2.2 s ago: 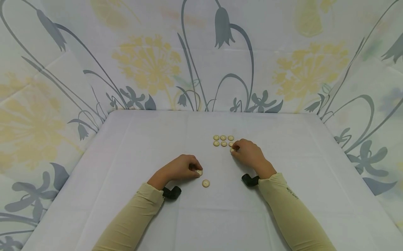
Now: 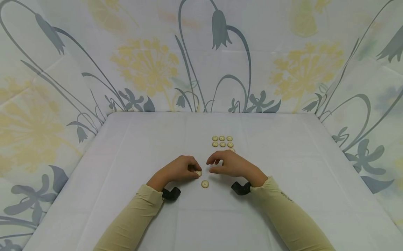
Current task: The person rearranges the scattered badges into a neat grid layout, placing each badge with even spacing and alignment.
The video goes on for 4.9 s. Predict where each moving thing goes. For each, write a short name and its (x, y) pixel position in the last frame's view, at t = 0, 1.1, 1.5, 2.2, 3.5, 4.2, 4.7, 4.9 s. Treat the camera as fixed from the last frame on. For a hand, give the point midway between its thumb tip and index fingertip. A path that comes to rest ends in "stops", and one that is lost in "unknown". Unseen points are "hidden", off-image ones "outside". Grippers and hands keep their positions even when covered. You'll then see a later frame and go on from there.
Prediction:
round cream badge with gold rim: (205, 184) (205, 184) (205, 184) (204, 183) (206, 171) (211, 163) (215, 156) (217, 154)
right hand: (211, 167) (204, 181) (204, 183) (205, 185) (206, 172) (211, 163) (215, 156) (217, 154)

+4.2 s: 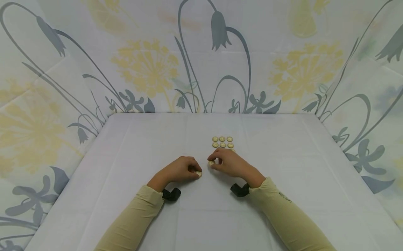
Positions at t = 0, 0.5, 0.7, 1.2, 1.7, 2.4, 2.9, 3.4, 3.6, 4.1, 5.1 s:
round cream badge with gold rim: (211, 163) (215, 157) (217, 155) (220, 152) stops
round cream badge with gold rim: (198, 174) (198, 174) (198, 174) (198, 174) (198, 173) (199, 174) (198, 174) (199, 173) (199, 171) (203, 163) (213, 153)
left hand: (202, 174) (202, 174) (202, 174) (202, 174) (202, 174) (202, 174) (202, 174) (203, 173) (203, 171) (207, 164) (216, 153)
right hand: (211, 163) (215, 157) (217, 155) (220, 152) (222, 150) stops

